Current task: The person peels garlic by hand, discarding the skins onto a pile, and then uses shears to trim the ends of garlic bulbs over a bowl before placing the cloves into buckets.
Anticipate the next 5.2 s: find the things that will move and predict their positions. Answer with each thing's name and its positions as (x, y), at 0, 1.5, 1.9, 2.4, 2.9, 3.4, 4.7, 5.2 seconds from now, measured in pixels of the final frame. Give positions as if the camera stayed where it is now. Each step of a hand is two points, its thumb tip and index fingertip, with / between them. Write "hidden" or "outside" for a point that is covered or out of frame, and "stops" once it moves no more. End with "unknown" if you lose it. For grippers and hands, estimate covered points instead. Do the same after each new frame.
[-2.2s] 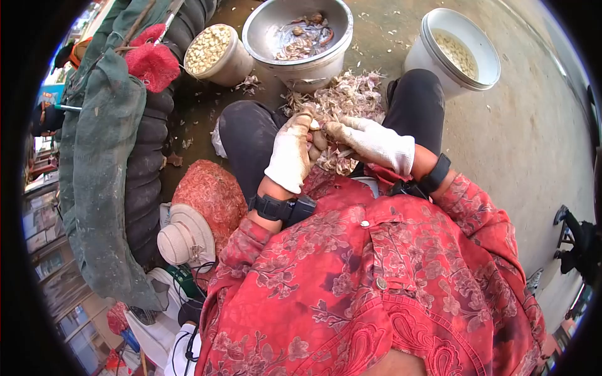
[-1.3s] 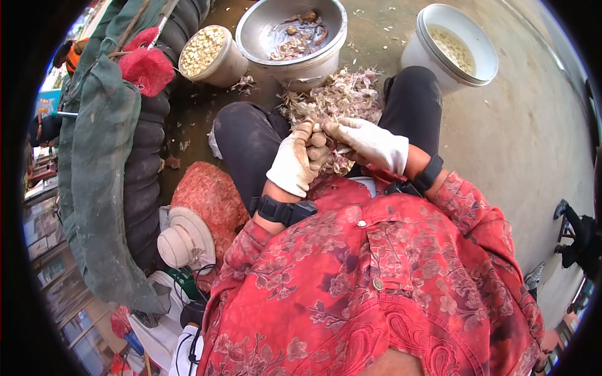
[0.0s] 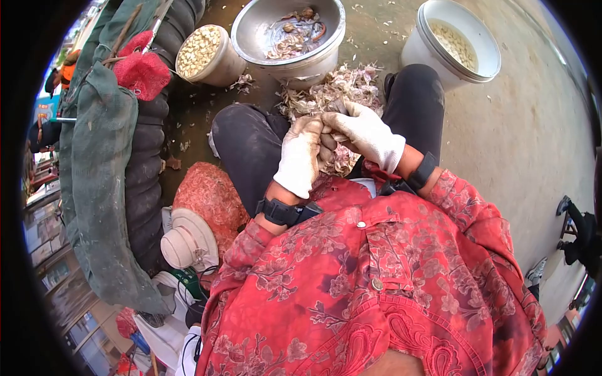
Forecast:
small metal blade: (340, 107) (338, 120) (374, 84) (419, 42) (329, 129) (345, 108) hidden hidden
garlic clove: (320, 119) (332, 120) (356, 99) (406, 45) hidden hidden hidden hidden
garlic clove: hidden hidden hidden (319, 125) (319, 125) (321, 130) (303, 137) (306, 137)
left hand: (319, 122)/(326, 121) (321, 121)/(328, 118) (317, 116)/(329, 119) (306, 102)/(335, 108) (312, 114)/(334, 116) (312, 124)/(335, 123) (294, 129)/(302, 137) (297, 127)/(310, 126)
right hand: (328, 115)/(323, 123) (342, 112)/(337, 135) (357, 99)/(356, 120) (408, 45)/(404, 55) (330, 146)/(326, 135) (331, 123)/(333, 128) (329, 143)/(326, 131) (329, 151)/(329, 141)

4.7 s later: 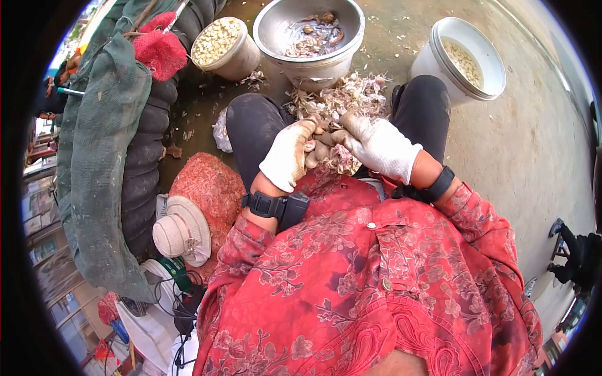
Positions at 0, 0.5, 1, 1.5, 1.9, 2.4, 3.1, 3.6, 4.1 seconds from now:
garlic clove: (318, 130) (321, 130) (327, 129) (327, 135) (330, 131) (336, 126) (328, 128) (319, 123) (326, 121)
left hand: (310, 121)/(317, 130) (313, 119)/(325, 120) (319, 120)/(330, 122) (320, 129)/(329, 130) (317, 126)/(329, 129) (323, 128)/(333, 122) (316, 124)/(326, 126) (312, 118)/(326, 118) (318, 117)/(333, 115)
right hand: (343, 137)/(341, 126) (343, 145)/(343, 136) (344, 142)/(342, 133) (341, 143)/(338, 141) (343, 131)/(337, 130) (340, 141)/(342, 140) (341, 130)/(338, 130) (346, 118)/(352, 116) (343, 123)/(344, 113)

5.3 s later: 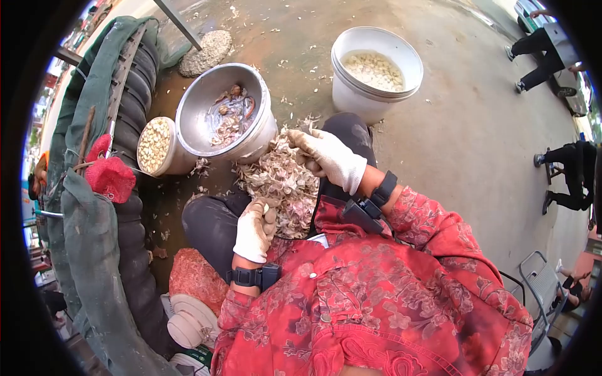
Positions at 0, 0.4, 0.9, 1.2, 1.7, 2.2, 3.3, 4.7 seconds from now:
small metal blade: (305, 131) (280, 172) (272, 192) (270, 191) (270, 189) (275, 183) (280, 186) (333, 88)
garlic clove: (265, 209) (263, 210) (257, 205) (259, 204) (262, 207) (263, 207) (264, 206) (306, 99)
left hand: (262, 200)/(276, 201) (255, 202)/(268, 201) (259, 203)/(260, 192) (261, 202)/(262, 190) (250, 204)/(256, 193) (253, 205)/(258, 197) (262, 208)/(272, 206) (261, 190)/(266, 190)
right hand: (293, 133)/(295, 146) (268, 188)/(272, 190) (260, 212)/(268, 223) (258, 210)/(263, 220) (260, 208)/(259, 212) (263, 200)/(265, 207) (266, 202)/(266, 204) (314, 95)/(309, 96)

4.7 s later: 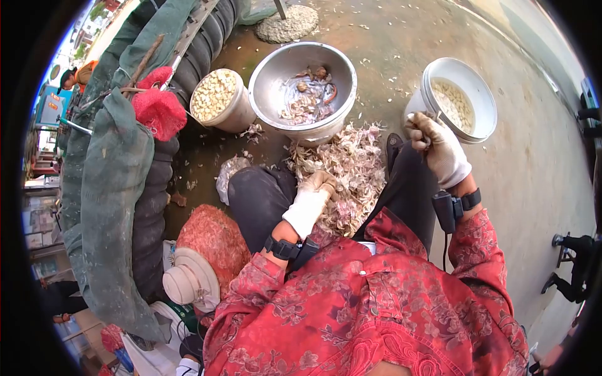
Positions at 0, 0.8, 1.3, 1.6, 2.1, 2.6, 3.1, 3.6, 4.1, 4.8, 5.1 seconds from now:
garlic bulb: (302, 87) (302, 87) (300, 80) (298, 76) (295, 66) (284, 61) (276, 57) (275, 61) (282, 70) (292, 75) (296, 78)
shears with red-brown handles: (326, 99) (326, 99) (326, 99) (326, 99) (326, 99) (326, 99) (318, 94) (309, 89) (313, 89) (322, 95) (328, 101)
small metal blade: (436, 118) (359, 79) (350, 66) (345, 66) (316, 96) (298, 108) (300, 112) hidden hidden hidden hidden
left hand: (331, 184)/(336, 186) (313, 126)/(310, 127) (303, 88)/(301, 79) (302, 90)/(302, 83) (287, 67)/(297, 66) (278, 61)/(284, 63) (270, 57)/(279, 57) (266, 56)/(274, 58) (273, 62)/(287, 64) (285, 65)/(300, 68) (289, 68)/(302, 71)
right hand: (421, 118)/(413, 116) (349, 78)/(347, 86) (340, 63)/(338, 71) (334, 64)/(332, 73) (312, 94)/(320, 95) (304, 102)/(304, 100) (324, 104)/(321, 104) (306, 85)/(303, 81) (302, 66)/(298, 75) (305, 70)/(303, 80) (304, 71)/(298, 76)

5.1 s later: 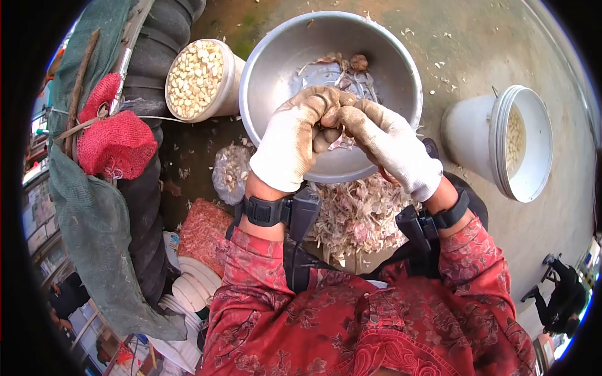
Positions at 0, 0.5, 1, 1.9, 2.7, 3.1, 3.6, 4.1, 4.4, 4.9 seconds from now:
garlic bulb: (329, 117) (333, 129) (339, 129) (334, 132) (345, 134) (345, 127) (336, 122) (338, 127) (343, 126) (343, 128)
shears with red-brown handles: (378, 157) (381, 172) (382, 172) (383, 173) (388, 178) (376, 163) (360, 146) hidden hidden hidden
left hand: (317, 92)/(342, 100) (329, 107)/(347, 113) (324, 116)/(345, 116) (325, 114)/(348, 116) (337, 120)/(360, 123) (330, 123)/(350, 120) (318, 107)/(341, 112) (325, 112)/(348, 117) (335, 116)/(354, 122) (332, 120)/(349, 124)
right hand: (350, 113)/(333, 107) (347, 126)/(336, 141) (340, 154)/(341, 147) (355, 133)/(343, 137) (363, 126)/(352, 147) (349, 137)/(344, 139) (344, 152)/(338, 145) (360, 135)/(356, 132) (355, 137)/(348, 128) (346, 142)/(343, 146)

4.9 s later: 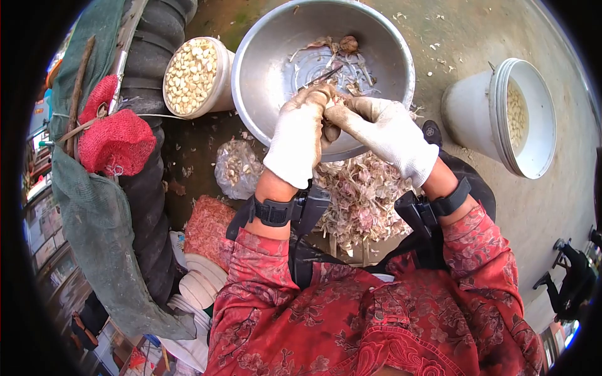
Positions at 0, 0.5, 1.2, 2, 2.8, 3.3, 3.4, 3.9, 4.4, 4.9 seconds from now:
garlic bulb: (332, 101) (325, 103) (323, 107) (330, 110) (330, 109) (309, 100) (309, 101) (315, 106) (319, 108) (322, 117)
shears with red-brown handles: hidden hidden (379, 158) (380, 159) (349, 129) (340, 149) (346, 141) (368, 153) (372, 153) (373, 156)
left hand: (320, 94)/(337, 97) (311, 85)/(333, 91) (309, 81)/(321, 87) (326, 85)/(338, 94) (321, 87)/(330, 91) (297, 79)/(318, 89) (294, 77)/(320, 92) (322, 108)/(324, 91) (318, 84)/(326, 98) (318, 103)/(339, 98)
right hand: (334, 112)/(333, 120) (332, 131)/(334, 125) (345, 104)/(347, 132) (338, 110)/(333, 132) (333, 132)/(348, 128) (327, 158)/(334, 149) (326, 153)/(334, 143) (341, 112)/(333, 113) (345, 107)/(335, 112) (337, 108)/(327, 124)

